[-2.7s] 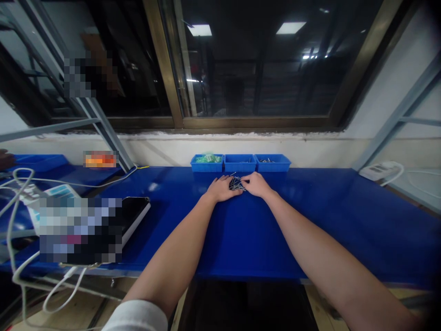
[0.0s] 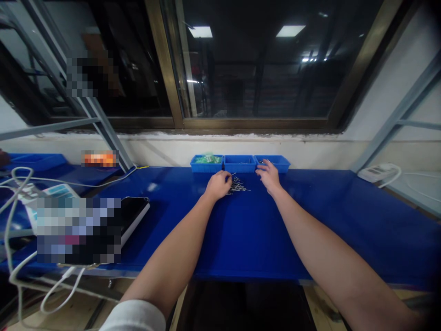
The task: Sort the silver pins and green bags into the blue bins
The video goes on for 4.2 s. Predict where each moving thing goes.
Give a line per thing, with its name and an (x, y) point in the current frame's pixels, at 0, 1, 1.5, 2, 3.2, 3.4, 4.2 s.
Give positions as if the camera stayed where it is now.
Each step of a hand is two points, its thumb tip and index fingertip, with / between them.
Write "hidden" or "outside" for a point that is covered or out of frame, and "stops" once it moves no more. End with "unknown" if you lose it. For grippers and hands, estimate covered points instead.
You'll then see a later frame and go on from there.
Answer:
left hand: (232, 178)/(232, 177) (244, 192)/(237, 178) (239, 180)/(236, 174) (233, 173)/(234, 175) (240, 188)/(232, 176) (241, 194)/(232, 177) (239, 183)/(239, 179)
right hand: (257, 171)/(261, 160) (245, 181)/(243, 183) (244, 179)/(243, 182) (240, 177)/(240, 174) (255, 174)/(252, 170) (247, 179)/(244, 179) (242, 179)/(240, 181)

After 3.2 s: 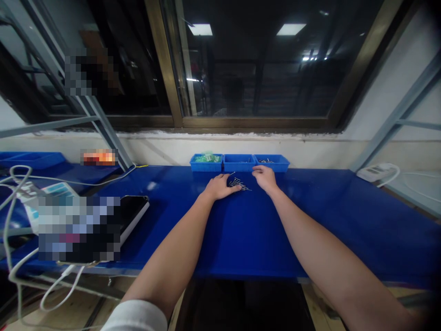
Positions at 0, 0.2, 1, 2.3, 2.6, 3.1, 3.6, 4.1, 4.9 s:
left hand: (239, 187)/(231, 175) (241, 193)/(231, 176) (239, 182)/(238, 178) (233, 174)/(233, 173) (241, 186)/(234, 173) (242, 193)/(233, 177) (243, 190)/(239, 179) (243, 189)/(240, 179) (240, 179)/(237, 175)
right hand: (254, 173)/(252, 169) (247, 178)/(244, 178) (241, 178)/(240, 180) (246, 172)/(246, 161) (247, 177)/(244, 173) (241, 180)/(235, 179) (244, 179)/(241, 180) (251, 179)/(250, 180) (243, 176)/(243, 180)

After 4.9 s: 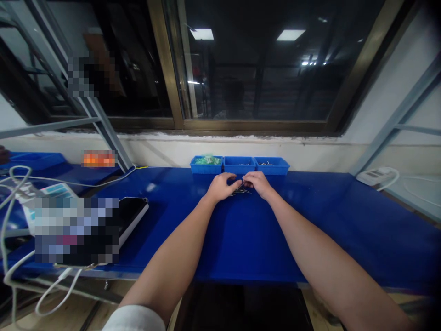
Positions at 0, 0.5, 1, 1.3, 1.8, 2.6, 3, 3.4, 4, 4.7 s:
silver pin: hidden hidden hidden hidden (238, 181) (242, 173) hidden hidden hidden hidden
left hand: (240, 181)/(238, 178) (230, 177)/(230, 174) (242, 197)/(233, 180) (243, 196)/(234, 181) (237, 182)/(237, 181) (231, 179)/(233, 177) (237, 185)/(233, 177) (243, 196)/(234, 180) (241, 189)/(235, 179) (240, 183)/(238, 182)
right hand: (243, 178)/(243, 183) (248, 177)/(248, 165) (243, 183)/(240, 181) (244, 183)/(242, 184) (241, 180)/(240, 182) (246, 174)/(243, 170) (250, 179)/(246, 173) (246, 184)/(243, 184) (245, 180)/(245, 183) (246, 174)/(247, 180)

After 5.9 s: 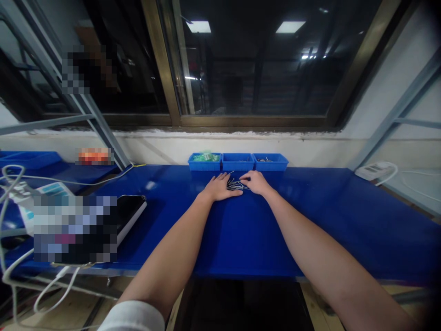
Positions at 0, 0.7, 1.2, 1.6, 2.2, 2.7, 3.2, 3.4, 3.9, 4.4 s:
left hand: (240, 193)/(232, 174) (235, 179)/(236, 179) (227, 176)/(230, 172) (225, 176)/(227, 170) (238, 190)/(232, 175) (237, 184)/(235, 173) (236, 179)/(236, 178) (236, 179)/(236, 179) (238, 180)/(236, 178) (225, 173)/(228, 172)
right hand: (242, 180)/(239, 179) (240, 178)/(239, 178) (243, 177)/(242, 181) (248, 175)/(245, 164) (241, 182)/(242, 184) (241, 177)/(241, 180) (239, 178)/(239, 179) (239, 176)/(239, 175) (241, 174)/(241, 177) (244, 172)/(243, 158)

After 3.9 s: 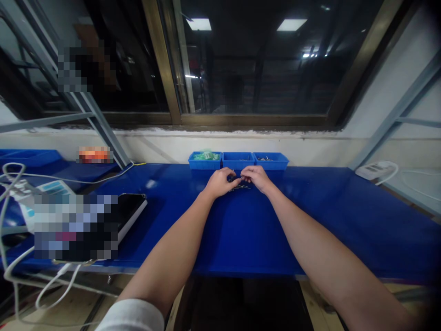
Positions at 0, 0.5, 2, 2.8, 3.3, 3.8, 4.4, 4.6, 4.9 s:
silver pin: hidden hidden hidden hidden hidden hidden (238, 175) (242, 178) (245, 181)
left hand: (239, 179)/(236, 177) (226, 172)/(228, 171) (242, 190)/(244, 180) (226, 173)/(229, 170) (229, 175)/(230, 171) (241, 190)/(232, 176) (238, 176)/(237, 179) (241, 179)/(239, 179) (234, 174)/(233, 173)
right hand: (241, 173)/(242, 176) (244, 171)/(243, 157) (244, 178)/(242, 178) (242, 178)/(243, 180) (247, 176)/(244, 164) (240, 180)/(238, 180) (241, 176)/(240, 176) (243, 173)/(242, 175) (243, 174)/(245, 181)

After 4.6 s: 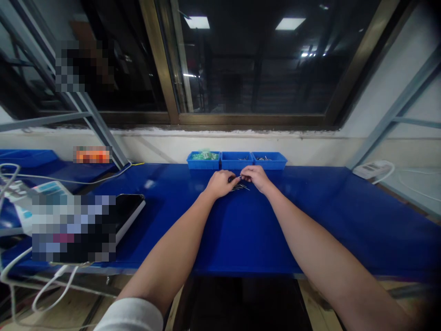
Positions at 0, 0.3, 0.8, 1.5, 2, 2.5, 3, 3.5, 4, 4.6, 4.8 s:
left hand: (240, 178)/(238, 179) (233, 174)/(232, 172) (230, 173)/(231, 173) (242, 190)/(234, 177) (241, 190)/(235, 177) (239, 182)/(236, 178) (235, 173)/(236, 176) (226, 170)/(227, 173) (230, 180)/(232, 181) stops
right hand: (242, 172)/(241, 175) (241, 174)/(244, 180) (244, 172)/(245, 158) (237, 182)/(235, 183) (237, 182)/(235, 184) (239, 178)/(238, 180) (240, 171)/(241, 175) (242, 172)/(242, 158) (238, 178)/(232, 175) (239, 180)/(239, 182) (239, 177)/(238, 180)

